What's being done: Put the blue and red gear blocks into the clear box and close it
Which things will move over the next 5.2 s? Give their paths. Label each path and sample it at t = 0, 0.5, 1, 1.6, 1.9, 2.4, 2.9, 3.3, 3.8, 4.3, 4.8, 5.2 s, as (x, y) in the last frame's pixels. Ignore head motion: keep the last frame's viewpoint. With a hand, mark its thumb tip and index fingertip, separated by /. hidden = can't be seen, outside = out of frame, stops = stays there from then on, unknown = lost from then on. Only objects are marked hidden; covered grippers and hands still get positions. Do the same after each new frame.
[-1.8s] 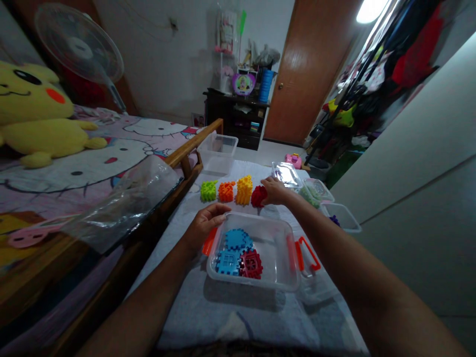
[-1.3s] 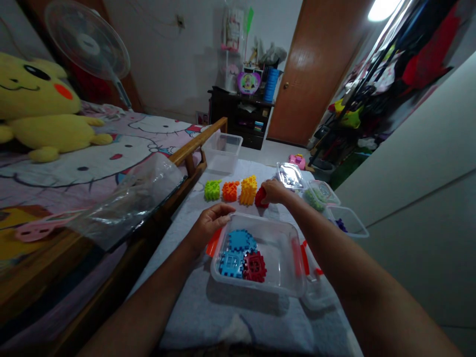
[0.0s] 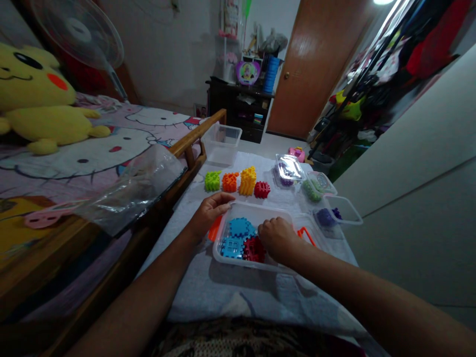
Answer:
red gear blocks: (257, 243) (261, 242) (266, 240) (265, 238) stops
red gear blocks: (262, 187) (262, 187) (262, 187) (262, 187) (262, 187) (262, 187) (262, 187) (261, 187) (262, 185) (266, 233) (265, 248) (267, 250)
right hand: (266, 237)/(265, 236) (261, 240)/(260, 239) (271, 236)/(269, 238) (274, 240)/(267, 242) (299, 218)/(284, 217) (310, 237)/(304, 237) (275, 190)/(271, 184) (263, 198)/(263, 185) (263, 192)/(266, 183) (269, 246)/(266, 227) (270, 255)/(270, 243) (272, 255)/(270, 244)

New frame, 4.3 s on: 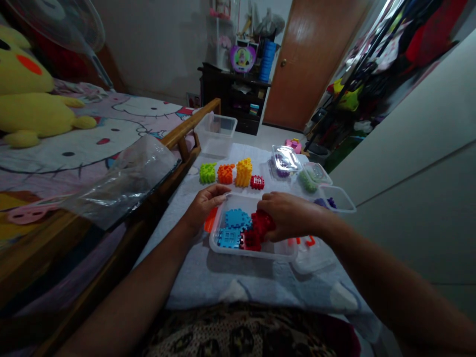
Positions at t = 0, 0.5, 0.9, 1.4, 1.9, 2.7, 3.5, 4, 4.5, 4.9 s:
clear lid with orange handle: (311, 251) (311, 251) (311, 251) (311, 251) (307, 236) (325, 250) (261, 227) (249, 229) (255, 224) (260, 225)
red gear blocks: (262, 222) (262, 237) (263, 239) (268, 240) (268, 240) (268, 240) hidden hidden hidden hidden
left hand: (227, 198)/(229, 192) (228, 198)/(229, 192) (227, 198)/(229, 191) (228, 198)/(229, 192) (227, 197)/(228, 191) (230, 196)/(229, 194) (217, 191)/(225, 194) (228, 199)/(226, 192) (221, 212)/(220, 206) (224, 212)/(220, 203)
right hand: (265, 235)/(263, 217) (267, 244)/(266, 232) (268, 244)/(266, 234) (289, 213)/(285, 210) (308, 236)/(306, 238) (330, 245)/(327, 249) (275, 212)/(269, 214) (261, 218)/(254, 220) (291, 230)/(301, 211) (292, 229)/(290, 214)

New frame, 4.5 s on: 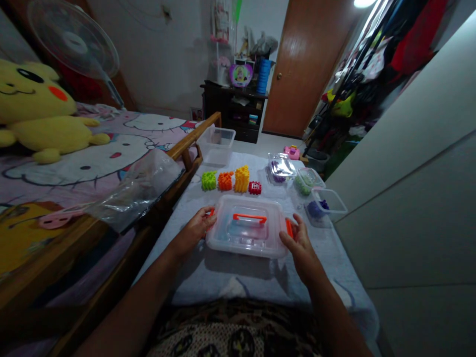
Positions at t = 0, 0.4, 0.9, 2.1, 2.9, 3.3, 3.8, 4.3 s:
clear box with orange latches: (247, 234) (250, 233) (249, 234) (250, 233) (288, 209) (293, 203) (296, 197) (295, 197)
clear lid with orange handle: (248, 223) (255, 223) (256, 223) (257, 226) (301, 198) (302, 192) (302, 187) (300, 187)
left hand: (220, 214)/(219, 210) (222, 214)/(219, 207) (226, 217)/(225, 219) (218, 227)/(217, 225) unknown
right hand: (283, 230)/(294, 213) (284, 228)/(283, 216) (285, 233)/(286, 216) (282, 224)/(280, 218) (306, 220)/(308, 218) (300, 212)/(302, 211) (302, 206)/(305, 205) (305, 208)/(306, 208)

